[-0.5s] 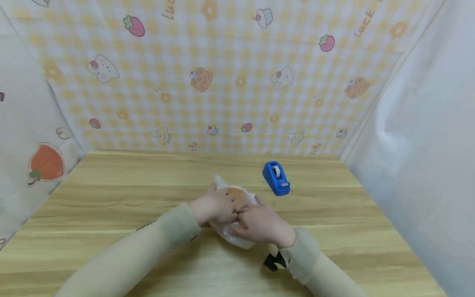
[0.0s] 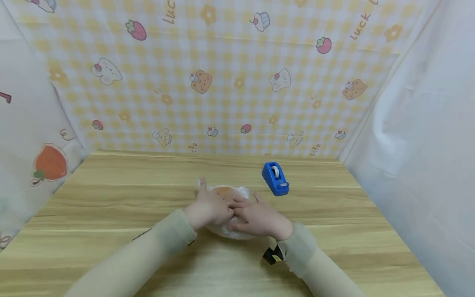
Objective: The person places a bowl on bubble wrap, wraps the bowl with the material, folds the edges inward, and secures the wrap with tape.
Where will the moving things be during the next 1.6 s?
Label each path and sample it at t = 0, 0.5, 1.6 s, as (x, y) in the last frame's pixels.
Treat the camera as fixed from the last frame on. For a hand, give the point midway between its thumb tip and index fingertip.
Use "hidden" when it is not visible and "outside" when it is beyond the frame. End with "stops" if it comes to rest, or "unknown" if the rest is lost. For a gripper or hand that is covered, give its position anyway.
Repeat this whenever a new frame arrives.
bowl wrapped in bubble wrap: (227, 212) (220, 207) (218, 205)
left hand: (232, 215) (224, 202) (215, 198)

